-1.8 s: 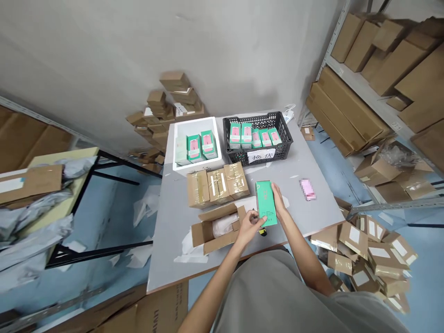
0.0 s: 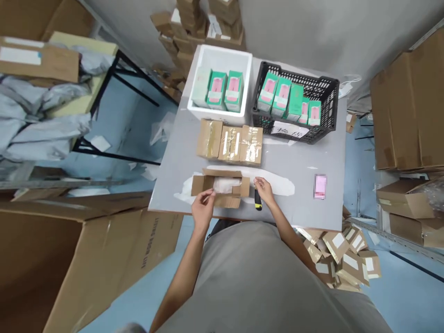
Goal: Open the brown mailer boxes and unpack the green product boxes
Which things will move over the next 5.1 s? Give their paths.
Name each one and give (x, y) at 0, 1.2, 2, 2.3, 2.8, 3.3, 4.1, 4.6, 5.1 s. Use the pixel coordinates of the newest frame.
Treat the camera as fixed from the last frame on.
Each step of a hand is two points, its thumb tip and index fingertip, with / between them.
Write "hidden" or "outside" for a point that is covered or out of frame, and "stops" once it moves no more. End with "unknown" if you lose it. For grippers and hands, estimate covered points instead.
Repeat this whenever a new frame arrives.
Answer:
open brown mailer box: (222, 189) (222, 189) (222, 189) (222, 189) (222, 189) (227, 188) (258, 223) (296, 278) outside
white plastic wrap: (185, 191) (198, 195) (229, 185) (233, 190) (227, 188) (229, 187) (258, 221) (297, 269) outside
left hand: (214, 192)/(212, 194) (189, 200)/(193, 197) (217, 188)/(227, 188) (226, 189)/(233, 191) (217, 191)/(226, 184) (196, 178)/(211, 184) (240, 204)/(243, 207) (292, 248)/(291, 250) (342, 323)/(336, 322)
right hand: (252, 178)/(254, 179) (244, 201)/(254, 196) (246, 194)/(249, 187) (233, 190)/(232, 187) (221, 190)/(225, 190) (256, 183)/(249, 192) (280, 252)/(269, 247) (305, 295)/(297, 301) outside

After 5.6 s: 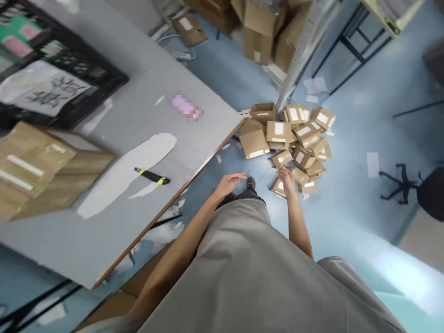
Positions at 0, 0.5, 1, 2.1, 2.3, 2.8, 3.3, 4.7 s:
taped brown mailer box: (6, 195) (6, 195) (6, 195) outside (48, 228) (110, 225) (105, 223) (99, 225)
left hand: (245, 179)/(246, 180) (137, 207)/(142, 216) outside/(26, 265) (14, 212)/outside (73, 233)/(19, 250) (115, 243)/(73, 252) (91, 248)/(95, 243) (86, 255)/(90, 251)
right hand: (282, 166)/(279, 168) (198, 160)/(202, 162) (112, 202)/(126, 200) (72, 211)/(90, 208) (85, 208)/(99, 207) (129, 211)/(128, 200) (102, 220)/(111, 213) (95, 231)/(117, 215)

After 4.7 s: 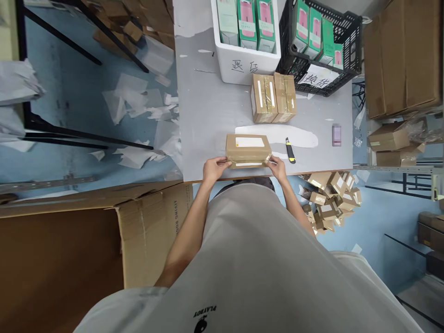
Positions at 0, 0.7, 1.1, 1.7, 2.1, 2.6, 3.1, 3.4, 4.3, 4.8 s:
taped brown mailer box: (248, 151) (246, 157) (247, 155) (246, 160) (246, 157) (245, 162) (246, 157) (246, 154) (244, 152) (244, 151)
left hand: (231, 162)/(229, 159) (223, 170)/(223, 163) (228, 167)/(229, 163) (227, 171)/(228, 168) (224, 161)/(224, 158) (221, 169)/(223, 166) (226, 164)/(226, 161) (223, 162)/(226, 161) (219, 153)/(221, 154) (225, 164)/(226, 160)
right hand: (263, 159)/(265, 156) (267, 168)/(265, 162) (264, 165)/(262, 162) (264, 167)/(262, 167) (264, 157)/(264, 157) (266, 166)/(263, 165) (262, 159)/(262, 158) (264, 157)/(263, 157) (263, 151)/(262, 153) (262, 161)/(260, 155)

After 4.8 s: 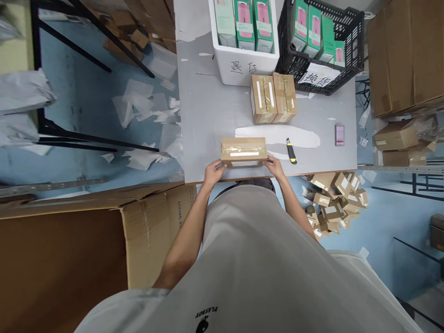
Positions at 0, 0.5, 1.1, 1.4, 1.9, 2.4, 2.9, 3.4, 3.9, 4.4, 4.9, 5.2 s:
taped brown mailer box: (243, 152) (245, 154) (242, 152) (243, 153) (255, 151) (240, 155) (243, 152) (250, 156) (248, 157) (262, 156) (240, 158) (245, 156)
left hand: (225, 165)/(226, 161) (224, 166)/(227, 164) (220, 153)/(220, 150) (221, 156)/(223, 154) (243, 154)/(237, 149) (226, 156)/(223, 155) (223, 150)/(223, 156) (238, 155)/(232, 157) (230, 159)/(230, 157) (249, 160)/(246, 154) (228, 159)/(224, 158) (227, 154)/(226, 155)
right hand: (262, 161)/(260, 156) (265, 160)/(263, 160) (262, 153)/(262, 154) (263, 149)/(262, 151) (260, 149)/(264, 146) unknown

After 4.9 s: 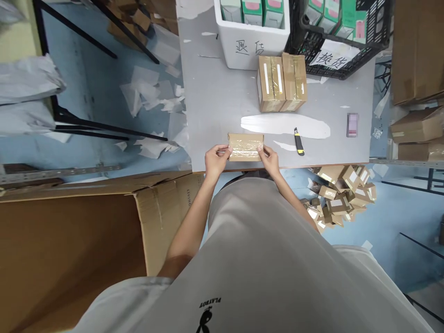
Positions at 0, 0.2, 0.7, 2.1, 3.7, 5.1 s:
taped brown mailer box: (246, 147) (250, 146) (269, 147) (258, 146) (256, 147) (262, 140)
left hand: (233, 148)/(229, 148) (232, 143)/(231, 144) (254, 146)/(250, 150) (242, 144)/(240, 145) (236, 109)/(225, 96) (242, 135)/(241, 137)
right hand: (258, 145)/(255, 146) (262, 144)/(261, 144) (287, 144)/(289, 143) (271, 147)/(272, 148) (284, 106)/(286, 110) (292, 135)/(289, 136)

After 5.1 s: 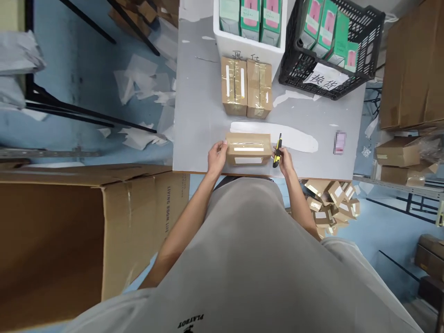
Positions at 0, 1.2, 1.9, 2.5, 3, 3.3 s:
black and yellow utility knife: (277, 152) (252, 159) (247, 160) (249, 159) (281, 156) (279, 156)
taped brown mailer box: (248, 149) (255, 158) (255, 156) (255, 156) (255, 158) (247, 159)
left hand: (228, 143)/(228, 144) (243, 164)/(238, 155) (243, 164)/(238, 154) (243, 163)/(238, 153) (242, 161)/(238, 153) (233, 160)/(228, 154)
right hand: (278, 148)/(276, 148) (259, 162)/(249, 155) (257, 162)/(240, 157) (252, 161)/(244, 159) (286, 158)/(275, 154) (284, 159)/(274, 152)

